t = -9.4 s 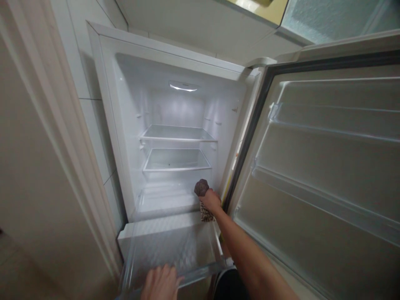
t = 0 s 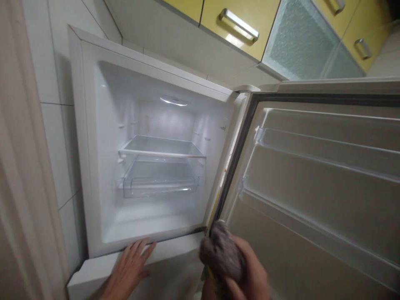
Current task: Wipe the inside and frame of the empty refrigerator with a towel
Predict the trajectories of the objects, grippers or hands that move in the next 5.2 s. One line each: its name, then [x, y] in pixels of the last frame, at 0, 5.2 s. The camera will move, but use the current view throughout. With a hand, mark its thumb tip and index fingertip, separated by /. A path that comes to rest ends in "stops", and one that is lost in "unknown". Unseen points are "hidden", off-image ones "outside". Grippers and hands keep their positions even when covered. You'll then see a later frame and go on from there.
gray-brown patterned towel: [222, 254] [164, 275]
left hand: [140, 266]/[154, 244] [165, 247]/[157, 245]
right hand: [208, 257]/[207, 235] [186, 264]/[175, 255]

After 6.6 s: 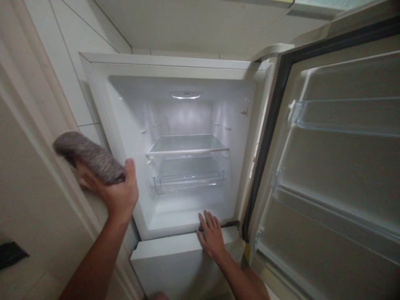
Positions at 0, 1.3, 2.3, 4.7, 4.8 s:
gray-brown patterned towel: [89, 158] [133, 199] [196, 233] [203, 204] [196, 206]
left hand: [135, 159]/[86, 151] [145, 203]/[131, 199] [207, 242]/[208, 233] [215, 201]/[214, 195] [208, 202]/[207, 196]
right hand: [199, 228]/[199, 213] [199, 230]/[199, 214] [220, 267]/[218, 242] [211, 226]/[210, 216] [211, 228]/[210, 216]

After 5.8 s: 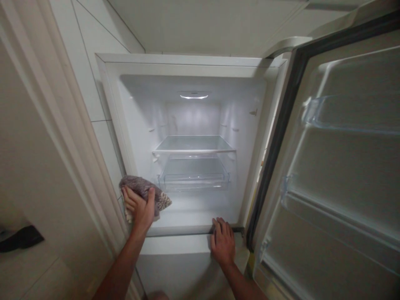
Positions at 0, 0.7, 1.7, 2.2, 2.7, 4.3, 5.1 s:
gray-brown patterned towel: [144, 195] [118, 64] [112, 69] [137, 183] [134, 177] [184, 267] [188, 262]
left hand: [149, 191]/[119, 188] [121, 36]/[94, 38] [132, 76]/[109, 37] [146, 183]/[122, 173] [135, 167]/[116, 165] [174, 254]/[171, 251] [174, 265]/[180, 262]
right hand: [216, 233]/[213, 220] [214, 234]/[211, 219] [215, 233]/[212, 220] [216, 235]/[212, 220] [215, 235]/[212, 220] outside/[183, 267] outside/[178, 277]

